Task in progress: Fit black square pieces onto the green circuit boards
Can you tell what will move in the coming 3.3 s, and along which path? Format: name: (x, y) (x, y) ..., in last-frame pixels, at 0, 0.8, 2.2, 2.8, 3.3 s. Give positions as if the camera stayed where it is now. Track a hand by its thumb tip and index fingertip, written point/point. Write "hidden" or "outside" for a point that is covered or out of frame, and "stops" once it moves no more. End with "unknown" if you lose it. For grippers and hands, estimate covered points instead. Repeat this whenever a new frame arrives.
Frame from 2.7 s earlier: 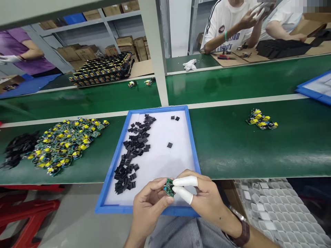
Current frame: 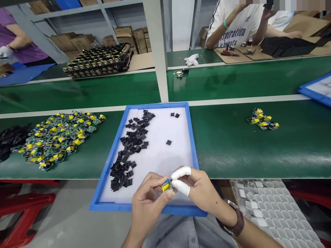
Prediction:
green circuit board with yellow transformer: (167, 185) (167, 186) (169, 185) (169, 183) (174, 190)
right hand: (173, 182)/(172, 180) (179, 188)/(172, 188) (177, 183)/(171, 182) (175, 183)/(170, 180) (179, 199)/(172, 183)

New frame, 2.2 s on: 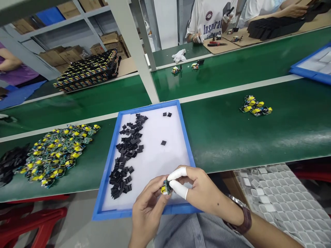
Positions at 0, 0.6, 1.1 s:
right hand: (174, 184)/(166, 184) (171, 185)/(165, 182) (174, 200)/(167, 185)

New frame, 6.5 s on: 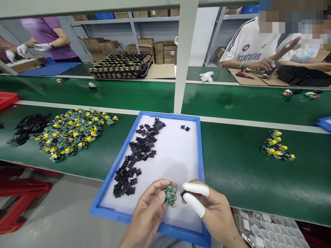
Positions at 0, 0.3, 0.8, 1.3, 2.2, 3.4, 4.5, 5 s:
green circuit board with yellow transformer: (171, 196) (177, 198) (181, 201) (181, 203) (183, 212) (178, 217) (186, 222) (184, 222)
small black square piece: (183, 195) (185, 197) (188, 204) (185, 202) (187, 204) (183, 217) (189, 212) (187, 213)
left hand: (164, 189)/(171, 184) (178, 207)/(178, 186) (177, 206)/(182, 190) (181, 209)/(185, 196) (183, 217)/(189, 198) (183, 229)/(182, 208) (182, 226)/(188, 213) (179, 224)/(185, 214)
right hand: (186, 198)/(184, 189) (189, 200)/(188, 193) (192, 208)/(188, 202) (190, 204)/(185, 201) (188, 206)/(186, 199) (191, 226)/(188, 220) (192, 228)/(191, 216) (192, 230)/(191, 220)

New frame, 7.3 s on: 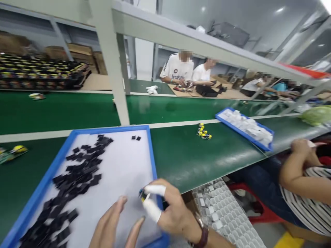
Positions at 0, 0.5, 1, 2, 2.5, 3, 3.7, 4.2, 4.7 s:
green circuit board with yellow transformer: (143, 196) hidden hidden (204, 142) stops
green circuit board with yellow transformer: hidden hidden hidden (82, 239) (105, 233) (129, 218) (131, 227) stops
small black square piece: hidden hidden hidden (124, 191) (128, 212) (145, 205) (141, 222) (138, 225) (137, 223)
right hand: (152, 199)/(148, 186) (190, 148)/(191, 147) (156, 165)/(151, 156) (123, 195)/(119, 193) (129, 212)/(129, 207) (146, 209)/(143, 206) (144, 219)/(147, 218) (135, 232)/(142, 221) (135, 229)/(142, 224)

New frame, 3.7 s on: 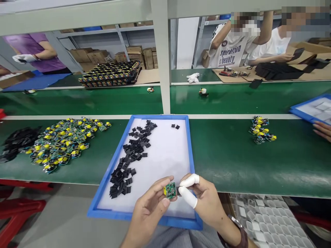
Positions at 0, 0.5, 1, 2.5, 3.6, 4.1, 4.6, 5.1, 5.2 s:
green circuit board with yellow transformer: (170, 190) (170, 191) (172, 191) (173, 194) (173, 199) (173, 201) (171, 200) stops
left hand: (168, 199)/(171, 182) (171, 198)/(170, 187) (172, 200)/(173, 191) (170, 199)/(175, 188) (171, 205)/(174, 191) (171, 208)/(173, 192) (171, 205)/(172, 191) (171, 205)/(170, 187) (172, 206)/(171, 189)
right hand: (180, 189)/(183, 190) (174, 195)/(179, 190) (173, 193)/(179, 192) (177, 199)/(173, 188) (177, 205)/(173, 189) (180, 205)/(174, 193) (177, 204)/(172, 193) (178, 204)/(173, 192) (179, 202)/(174, 195)

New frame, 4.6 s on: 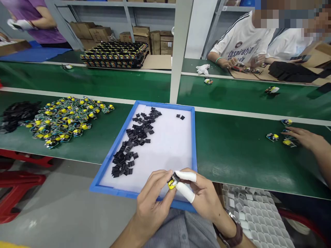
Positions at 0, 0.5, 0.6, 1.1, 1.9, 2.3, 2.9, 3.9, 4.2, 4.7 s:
green circuit board with yellow transformer: (172, 183) (171, 181) (171, 182) (178, 187) (183, 189) (184, 191) (173, 184) (173, 184) (167, 182) (167, 182)
small black square piece: (175, 178) (175, 176) (175, 178) hidden hidden hidden (177, 178) (178, 182) (184, 178) (174, 180)
left hand: (171, 188)/(175, 174) (170, 188)/(172, 171) (172, 189)/(174, 173) (173, 193)/(182, 177) (172, 195)/(184, 182) (169, 199)/(181, 186) (172, 193)/(174, 176) (173, 191)/(176, 175) (165, 188)/(170, 174) (166, 190)/(167, 178)
right hand: (178, 187)/(174, 177) (179, 188)/(175, 176) (180, 186)/(176, 178) (183, 185)/(183, 183) (184, 189)/(183, 184) (184, 188)/(179, 187) (177, 195)/(177, 177) (180, 186)/(175, 180) (188, 179)/(187, 176) (175, 184)/(174, 182)

